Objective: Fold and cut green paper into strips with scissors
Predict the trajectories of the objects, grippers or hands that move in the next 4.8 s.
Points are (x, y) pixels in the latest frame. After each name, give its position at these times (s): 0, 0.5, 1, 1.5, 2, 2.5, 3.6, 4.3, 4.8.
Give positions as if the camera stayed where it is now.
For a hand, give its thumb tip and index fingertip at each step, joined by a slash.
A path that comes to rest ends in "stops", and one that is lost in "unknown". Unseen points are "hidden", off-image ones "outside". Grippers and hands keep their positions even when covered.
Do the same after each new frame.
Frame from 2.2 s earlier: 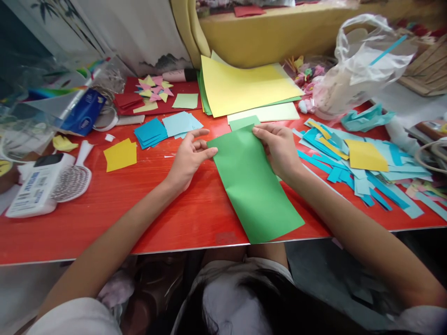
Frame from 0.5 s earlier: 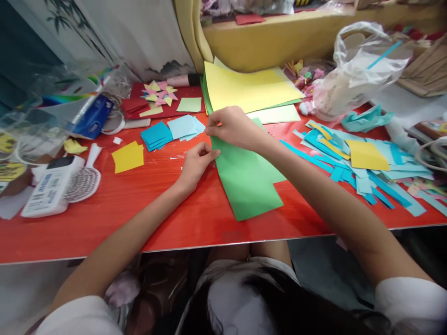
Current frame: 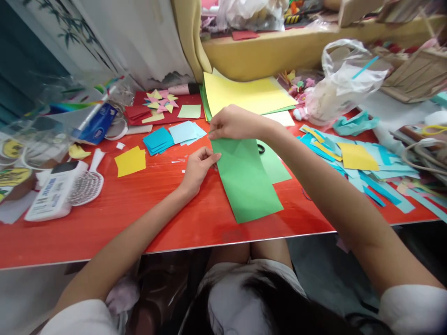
folded green paper sheet: (245, 178) (242, 139) (232, 109) (229, 167) (226, 170) (220, 184) (234, 185) (233, 193) (222, 189)
light green paper rectangle: (274, 166) (274, 166) (274, 166) (274, 166) (274, 166) (261, 159) (265, 123) (282, 162) (280, 154)
left hand: (222, 154)/(214, 162) (225, 156)/(218, 164) (223, 154)/(219, 165) (215, 150)/(215, 148) (210, 145)/(210, 150) (207, 146)/(206, 154) (211, 148)/(208, 155) (213, 151)/(211, 153) (205, 145)/(202, 149)
right hand: (211, 137)/(217, 138) (217, 83)/(222, 92) (233, 63)/(223, 85) (217, 212)/(222, 203) (237, 141)/(241, 145) (257, 139)/(260, 136) (283, 105)/(279, 107) (260, 131)/(260, 127) (206, 139)/(210, 145)

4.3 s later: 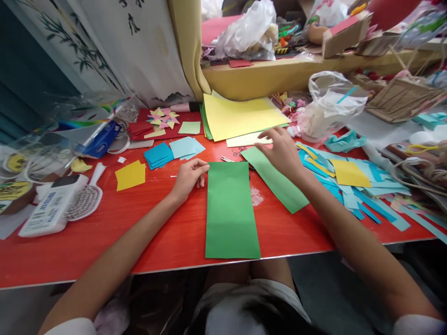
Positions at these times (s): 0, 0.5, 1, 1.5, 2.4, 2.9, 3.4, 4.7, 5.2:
folded green paper sheet: (230, 208) (219, 205) (219, 204) (231, 175) (278, 108) (212, 144) (215, 143) (221, 165) (217, 172)
left hand: (211, 167)/(208, 169) (203, 161)/(200, 165) (206, 164)/(201, 169) (211, 169)/(206, 172) (216, 176)/(214, 178) (196, 158)/(190, 169) (206, 161)/(201, 169) (209, 167)/(200, 174) (196, 160)/(190, 165)
right hand: (255, 148)/(255, 144) (204, 156)/(209, 161) (204, 151)/(208, 154) (222, 122)/(227, 127) (306, 55)/(303, 59) (197, 165)/(202, 170) (214, 178)/(214, 183) (214, 188)/(214, 204) (209, 200)/(213, 218)

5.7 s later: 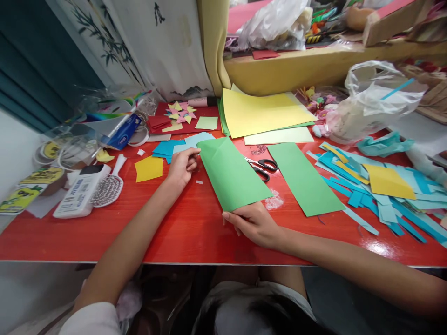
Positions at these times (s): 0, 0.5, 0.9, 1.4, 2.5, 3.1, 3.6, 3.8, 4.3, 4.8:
folded green paper sheet: (233, 173) (233, 173) (229, 169) (224, 173) (265, 177) (237, 216) (267, 175) (316, 181) (248, 198) (249, 204)
left hand: (201, 151)/(195, 153) (196, 149)/(190, 152) (191, 145)/(186, 150) (181, 135)/(185, 138) (210, 166)/(215, 159) (191, 142)/(191, 145) (241, 190)/(249, 181) (286, 210)/(283, 216) (257, 144)/(251, 152) (256, 154)/(253, 162)
right hand: (224, 213)/(236, 234) (224, 219)/(234, 237) (224, 214)/(227, 232) (234, 202)/(230, 220) (249, 207)/(260, 227) (242, 274)/(244, 266) (268, 212)/(263, 231) unknown

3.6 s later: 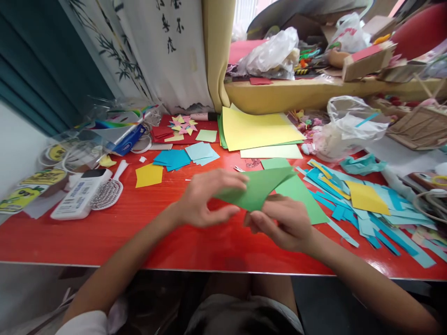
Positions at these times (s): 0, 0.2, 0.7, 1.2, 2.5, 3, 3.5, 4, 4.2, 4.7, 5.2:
folded green paper sheet: (255, 187) (286, 193) (241, 207) (242, 213) (239, 225) (236, 217) (234, 216) (244, 213) (243, 211) (258, 197) (261, 188)
left hand: (234, 199)/(242, 192) (267, 216)/(265, 220) (250, 160)/(245, 166) (250, 167)/(246, 174) (237, 182)/(237, 179) (252, 175)/(250, 174) (251, 176)/(249, 178) (252, 179)/(250, 179) (251, 178)/(249, 177) (250, 181)/(247, 184) (246, 177)/(244, 179)
right hand: (255, 218)/(251, 236) (289, 224)/(273, 235) (250, 154)/(252, 159) (251, 160)/(253, 166) (245, 172)/(248, 178) (250, 169)/(252, 172) (251, 169)/(254, 172) (260, 162)/(261, 165) (261, 161)/(262, 164) (276, 151)/(278, 154) (285, 146)/(287, 150)

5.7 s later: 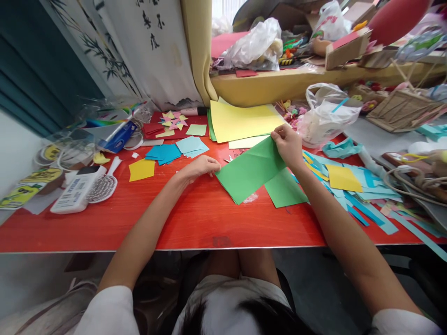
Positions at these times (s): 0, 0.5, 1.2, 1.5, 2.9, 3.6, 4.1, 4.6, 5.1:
folded green paper sheet: (252, 169) (248, 173) (211, 204) (213, 206) (242, 183) (259, 175) (223, 204) (219, 212) (223, 209)
left hand: (220, 170)/(219, 174) (209, 164)/(209, 168) (228, 164)/(228, 166) (230, 164)/(226, 169) (231, 169)/(227, 172) (215, 183)/(214, 185) (229, 165)/(230, 166) (231, 165)/(227, 171) (231, 167)/(230, 170)
right hand: (272, 134)/(274, 137) (264, 141)/(266, 143) (228, 160)/(232, 167) (230, 162)/(232, 167) (260, 138)/(260, 141) (275, 140)/(278, 141) (234, 156)/(238, 163) (231, 159)/(234, 165) (234, 156)/(235, 161)

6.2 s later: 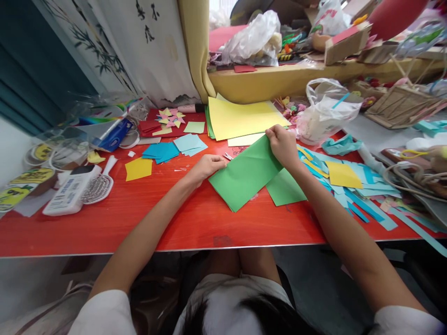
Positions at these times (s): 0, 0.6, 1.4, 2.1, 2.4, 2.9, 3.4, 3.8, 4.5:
folded green paper sheet: (246, 173) (254, 171) (211, 202) (223, 198) (241, 182) (250, 173) (254, 159) (218, 195) (212, 204)
left hand: (229, 166)/(227, 170) (211, 175)/(209, 178) (229, 161)/(230, 164) (230, 164)/(229, 166) (230, 167)/(230, 169) (229, 168)/(228, 170) (211, 174)/(212, 176) (224, 159)/(224, 158) (230, 163)/(231, 167)
right hand: (268, 131)/(266, 137) (274, 136)/(274, 140) (229, 159)/(232, 163) (240, 147)/(241, 151) (258, 134)/(260, 140) (271, 131)/(271, 136) (281, 131)/(281, 137) (237, 148)/(241, 156) (229, 159)/(233, 164)

